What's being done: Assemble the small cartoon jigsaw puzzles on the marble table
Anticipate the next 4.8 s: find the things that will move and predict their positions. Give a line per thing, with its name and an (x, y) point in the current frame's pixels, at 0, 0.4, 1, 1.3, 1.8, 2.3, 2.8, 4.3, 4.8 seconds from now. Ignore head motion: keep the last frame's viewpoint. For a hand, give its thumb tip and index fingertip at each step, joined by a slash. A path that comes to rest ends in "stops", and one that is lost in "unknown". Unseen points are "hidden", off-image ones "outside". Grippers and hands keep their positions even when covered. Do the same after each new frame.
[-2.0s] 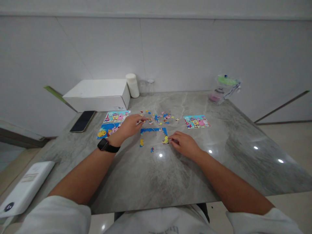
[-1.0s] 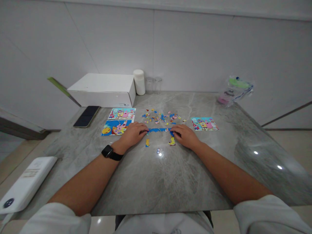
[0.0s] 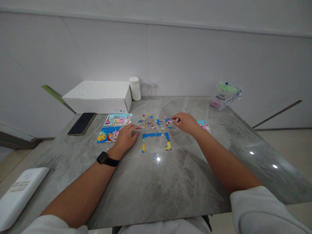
blue and white puzzle piece: hidden hidden hidden hidden hidden (159, 124) (162, 130) (160, 148) (160, 150)
left hand: (139, 132)/(141, 129) (139, 132)/(142, 130) (139, 132)/(142, 130) (139, 132)/(142, 130) (139, 132)/(142, 130) (139, 132)/(143, 130) (148, 140)/(149, 138) (154, 150)/(155, 147) (156, 153)/(159, 151)
right hand: (172, 122)/(170, 121) (168, 126)/(161, 124) (168, 126)/(162, 123) (168, 126)/(162, 125) (164, 125)/(160, 123) (161, 126)/(158, 125) (162, 131)/(164, 128) (161, 147)/(161, 147) (164, 135)/(165, 137)

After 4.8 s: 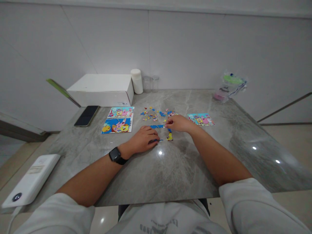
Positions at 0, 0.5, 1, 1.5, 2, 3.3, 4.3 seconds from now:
pink puzzle piece: hidden hidden hidden hidden (155, 118) (156, 118) (164, 129)
left hand: (157, 143)/(160, 142) (159, 145)/(162, 144) (155, 134)/(155, 135) (149, 119)/(149, 118) (154, 121)/(154, 120) (156, 118)/(154, 121) (157, 136)/(158, 135)
right hand: (166, 126)/(166, 128) (172, 118)/(174, 121) (173, 119)/(175, 122) (168, 115)/(166, 114) (171, 113)/(168, 113) (155, 121)/(157, 117) (167, 133)/(166, 133)

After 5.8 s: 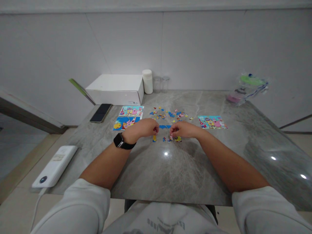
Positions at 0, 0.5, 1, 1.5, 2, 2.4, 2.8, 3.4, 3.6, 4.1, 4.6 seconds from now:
left hand: (154, 132)/(156, 133) (153, 131)/(156, 132) (166, 140)/(164, 137) (169, 142)/(167, 138) (168, 141)/(168, 137) (168, 140)/(167, 136) (168, 140)/(168, 139) stops

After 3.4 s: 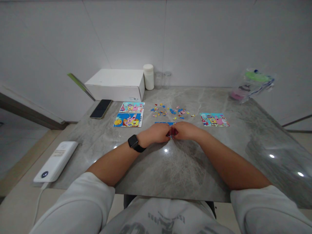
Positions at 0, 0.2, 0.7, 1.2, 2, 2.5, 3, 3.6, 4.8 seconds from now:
pink puzzle piece: (172, 136) (172, 137) (172, 136) (172, 136) (171, 137) (175, 129) (172, 133) (174, 133) (192, 130)
left hand: (169, 137)/(169, 135) (169, 137)/(169, 135) (168, 137)/(169, 135) (168, 138)/(169, 137) (169, 138)/(168, 137) (165, 132)/(167, 133) (164, 136)/(165, 135) (162, 133)/(163, 133) (160, 126)/(161, 127)
right hand: (175, 137)/(173, 136) (174, 137)/(173, 135) (174, 136)/(172, 134) (174, 135)/(173, 135) (174, 138)/(171, 136) (175, 130)/(173, 129) (174, 132)/(171, 133) (175, 131)/(173, 132) (185, 125)/(182, 125)

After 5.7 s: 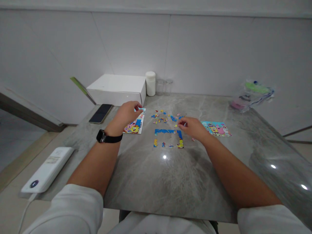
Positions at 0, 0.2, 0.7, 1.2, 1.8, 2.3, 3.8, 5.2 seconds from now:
yellow and blue edge puzzle piece: hidden hidden hidden (155, 118) (157, 126) (155, 134) (155, 136) (156, 137)
left hand: (142, 111)/(141, 109) (142, 111)/(142, 109) (150, 114)/(151, 112) (155, 118)/(156, 118) (158, 128)/(157, 127) (154, 134)/(156, 134) (155, 138)/(155, 137) (156, 141)/(157, 138)
right hand: (179, 126)/(178, 126) (186, 117)/(185, 118) (187, 117)/(186, 117) (187, 116)/(184, 116) (179, 120)/(177, 121) (165, 144)/(156, 145) (163, 144)/(155, 145) (180, 131)/(178, 129)

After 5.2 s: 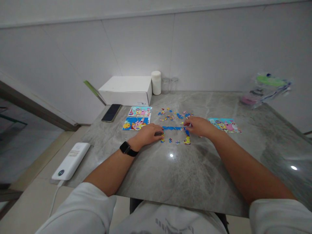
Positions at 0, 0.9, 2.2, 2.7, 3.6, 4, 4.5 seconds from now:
small multicolored puzzle piece: hidden hidden hidden hidden (161, 115) (170, 126) (169, 133)
left hand: (163, 137)/(164, 135) (163, 139)/(163, 136) (155, 115)/(157, 112) (157, 115)/(157, 113) (160, 115)/(159, 115) (170, 126)/(169, 126) (170, 133)/(167, 133)
right hand: (187, 128)/(184, 127) (184, 131)/(182, 129) (202, 121)/(200, 118) (201, 117)/(199, 117) (197, 117)/(196, 118) (183, 128)/(179, 125) (170, 136)/(168, 135)

